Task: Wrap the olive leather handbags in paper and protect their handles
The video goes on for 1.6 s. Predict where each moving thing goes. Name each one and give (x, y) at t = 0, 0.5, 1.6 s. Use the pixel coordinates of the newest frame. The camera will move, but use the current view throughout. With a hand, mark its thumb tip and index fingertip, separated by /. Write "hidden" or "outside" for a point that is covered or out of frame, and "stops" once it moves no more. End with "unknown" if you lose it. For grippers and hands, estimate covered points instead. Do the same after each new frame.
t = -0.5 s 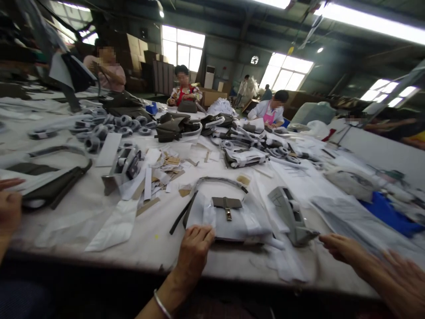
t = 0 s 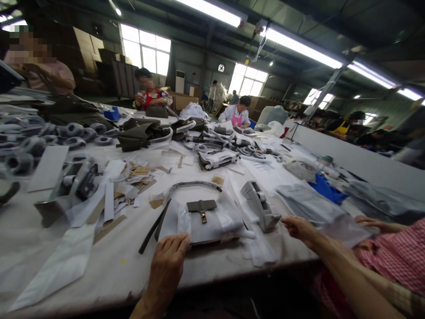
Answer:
right hand: (282, 220)/(287, 227) (255, 219)/(259, 226) (186, 230)/(179, 224)

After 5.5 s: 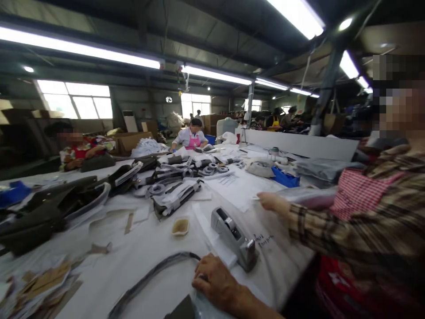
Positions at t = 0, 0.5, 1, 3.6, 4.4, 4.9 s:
olive handbag wrapped in white paper: (193, 310) outside outside outside outside outside
frosted plastic sleeve: (207, 309) outside outside hidden outside outside
right hand: (195, 285)/(193, 286) (193, 288)/(193, 285) (196, 283)/(195, 287) (138, 314)/outside (139, 297)/(130, 288) (145, 312)/(141, 311)

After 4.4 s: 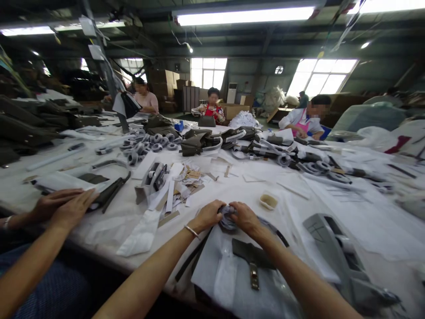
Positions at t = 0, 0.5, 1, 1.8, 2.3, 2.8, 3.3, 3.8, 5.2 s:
coiled strap wrapped in white paper: (228, 221) (231, 235) (234, 227) stops
cardboard strip: hidden hidden hidden hidden hidden (191, 205) (228, 216) (240, 200) (237, 230)
cardboard strip: hidden hidden hidden hidden hidden hidden hidden (214, 176) (210, 194)
left hand: (219, 215)/(226, 207) (223, 220)/(225, 212) (229, 220)/(232, 214) (224, 217)/(225, 209) (176, 216)/(174, 216) (192, 202)/(191, 206) (227, 211)/(227, 213) (220, 187)/(215, 178) (228, 222)/(229, 217)
right hand: (233, 215)/(229, 206) (237, 227)/(233, 224) (236, 221)/(231, 214) (235, 219)/(234, 223) (236, 220)/(233, 221) (231, 210)/(228, 204) (236, 212)/(229, 221) (256, 199)/(257, 205) (240, 238)/(240, 240)

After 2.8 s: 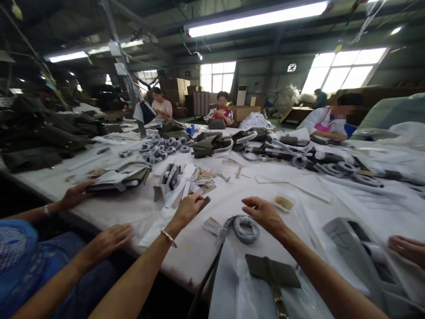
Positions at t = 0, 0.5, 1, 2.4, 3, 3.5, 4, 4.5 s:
cardboard strip: (204, 203) (240, 213) (252, 198) (250, 229) (256, 231) (257, 240) (251, 224) (248, 224)
cardboard strip: hidden hidden (225, 176) (222, 194) stops
left hand: (205, 201)/(204, 204) (239, 208)/(239, 210) (232, 186)/(227, 178) (241, 222)/(241, 217) (241, 218)/(242, 216) (237, 217)/(240, 215) (242, 217)/(246, 215) (238, 200)/(237, 219)
right hand: (243, 209)/(241, 203) (248, 209)/(241, 218) (269, 198)/(270, 204) (253, 236)/(253, 238) (251, 228)/(247, 232) (257, 236)/(249, 240) (255, 221)/(243, 217) (248, 218)/(242, 217)

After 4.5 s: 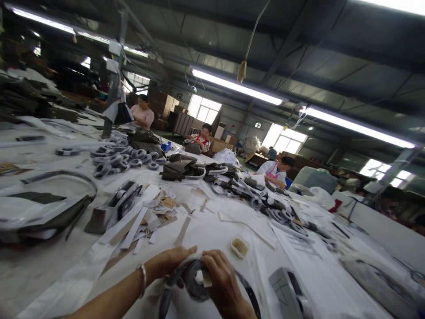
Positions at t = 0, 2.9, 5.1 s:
coiled strap wrapped in white paper: (197, 277) (184, 289) (192, 279)
cardboard strip: (206, 276) hidden (196, 263)
left hand: (200, 243)/(193, 268) (194, 273)/(192, 275) (199, 265)/(194, 263)
right hand: (207, 267)/(201, 267) (193, 299)/(190, 272) outside

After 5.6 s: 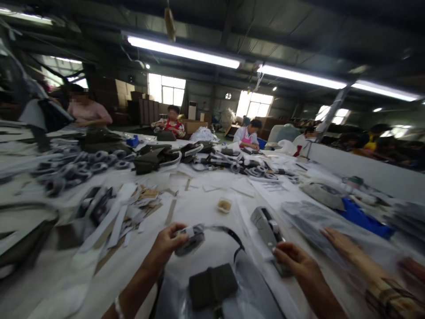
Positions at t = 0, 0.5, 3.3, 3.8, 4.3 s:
olive handbag wrapped in white paper: (214, 294) (214, 294) (214, 294) (214, 294) (218, 305)
frosted plastic sleeve: (246, 297) (246, 297) (246, 297) (246, 297) outside
right hand: (275, 256)/(277, 254) (191, 239)/(201, 243) (280, 281)/(275, 270) outside/(307, 313) outside

